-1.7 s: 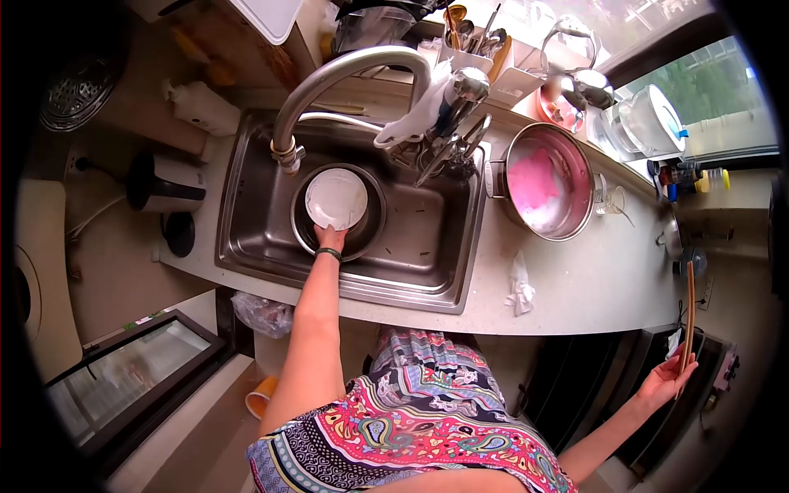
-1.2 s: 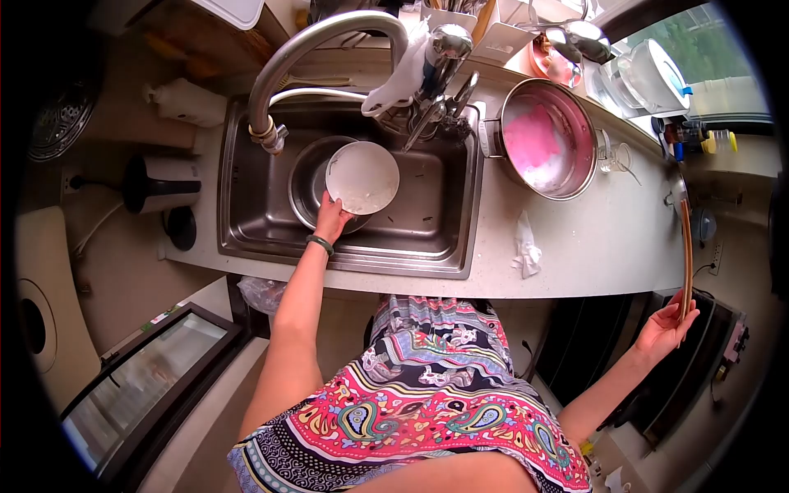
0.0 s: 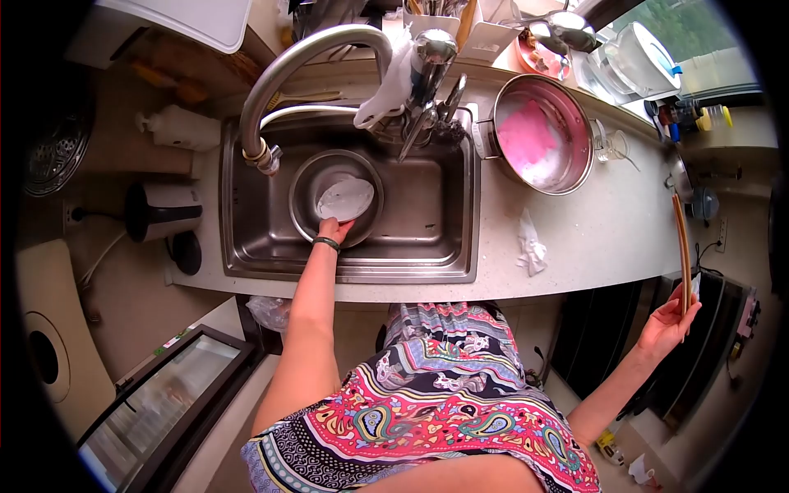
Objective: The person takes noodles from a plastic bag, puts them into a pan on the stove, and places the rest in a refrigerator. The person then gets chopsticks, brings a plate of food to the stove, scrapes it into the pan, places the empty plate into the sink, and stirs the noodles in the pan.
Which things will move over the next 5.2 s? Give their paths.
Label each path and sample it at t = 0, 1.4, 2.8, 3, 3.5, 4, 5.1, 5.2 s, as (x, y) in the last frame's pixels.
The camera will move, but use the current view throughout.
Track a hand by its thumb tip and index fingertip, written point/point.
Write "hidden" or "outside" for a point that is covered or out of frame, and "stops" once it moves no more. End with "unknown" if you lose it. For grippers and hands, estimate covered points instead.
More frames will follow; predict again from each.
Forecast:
white bowl: (345, 200) (433, 237) hidden hidden hidden hidden hidden hidden
pair of wooden chopsticks: (684, 261) (657, 349) (663, 403) (671, 398) stops
crumpled white tissue: (531, 246) (539, 230) (587, 271) stops
left hand: (339, 219)/(337, 206) (523, 236)/(525, 224) (682, 324)/(686, 315) (688, 326)/(691, 319) (698, 330)/(699, 327) (698, 358)/(700, 357) (693, 365)/(693, 362) (692, 367)/(692, 363)
right hand: (696, 307)/(692, 294) (660, 374)/(658, 366) (666, 402)/(664, 402) (675, 399)/(672, 399) (668, 401)/(666, 402) (670, 405)/(668, 405) stops

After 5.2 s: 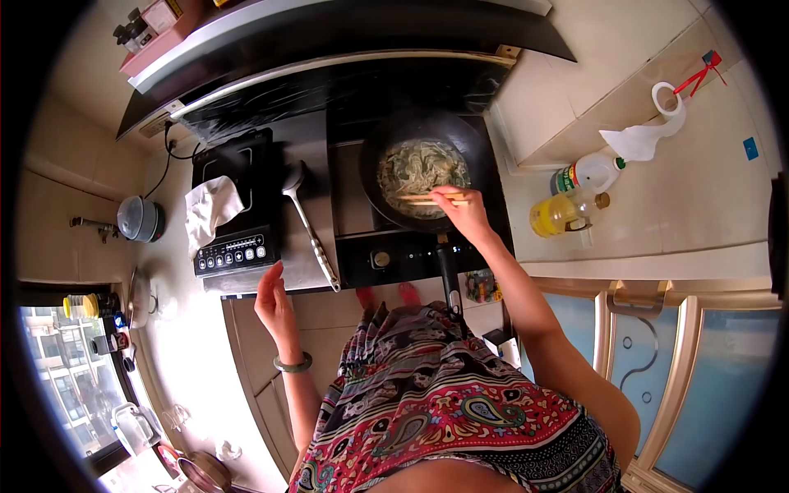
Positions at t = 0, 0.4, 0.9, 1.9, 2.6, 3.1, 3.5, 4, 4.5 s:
pair of wooden chopsticks: (434, 198) (484, 168) (464, 184) (505, 197) (457, 127) (461, 134) (459, 135) (459, 153) (442, 180)
left hand: (275, 280)/(275, 265) (287, 283)/(286, 267) (349, 271)/(350, 257) (387, 267)/(382, 254) (371, 275)/(366, 263) (356, 280)/(353, 269) (352, 284)/(349, 273) (348, 288)/(344, 276) (332, 285)/(328, 274)
right hand: (435, 193)/(433, 189) (490, 159)/(488, 159) (468, 175)/(468, 176) (512, 190)/(513, 193) (463, 117)/(463, 118) (465, 130)/(465, 130) (463, 129)/(465, 130) (468, 140)/(468, 142) (446, 172)/(444, 172)

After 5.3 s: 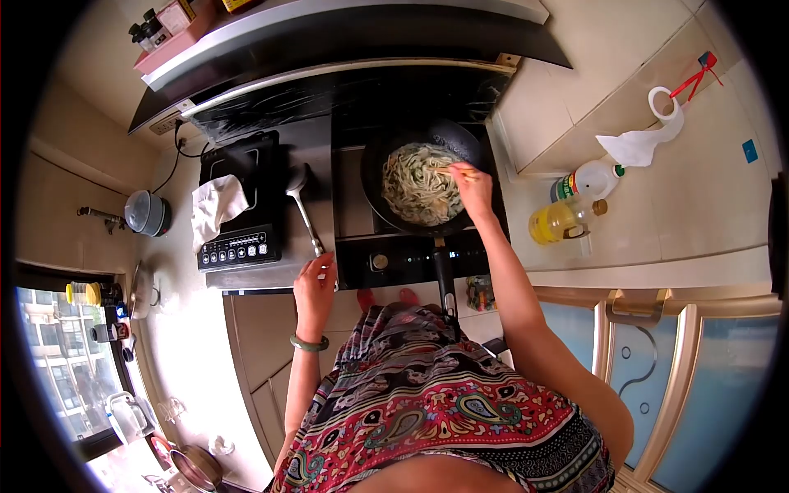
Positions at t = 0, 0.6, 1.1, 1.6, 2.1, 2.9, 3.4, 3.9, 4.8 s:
pair of wooden chopsticks: (461, 173) (480, 196) (479, 188) (451, 177) (495, 183) (498, 220) (490, 198) (494, 187) (248, 446)
left hand: (332, 265)/(331, 256) (330, 269)/(329, 259) (336, 272)/(334, 262) (337, 271)/(334, 260) (346, 266)/(344, 255) (398, 246)/(393, 233) (293, 370)/(288, 359) outside (251, 461)/(250, 436)
right hand: (452, 169)/(454, 168) (479, 188)/(480, 188) (483, 176)/(483, 180) (452, 172)/(453, 169) (501, 174)/(504, 175) (511, 216)/(512, 214) (501, 191)/(500, 184) (516, 203)/(511, 195) (269, 437)/(260, 436)

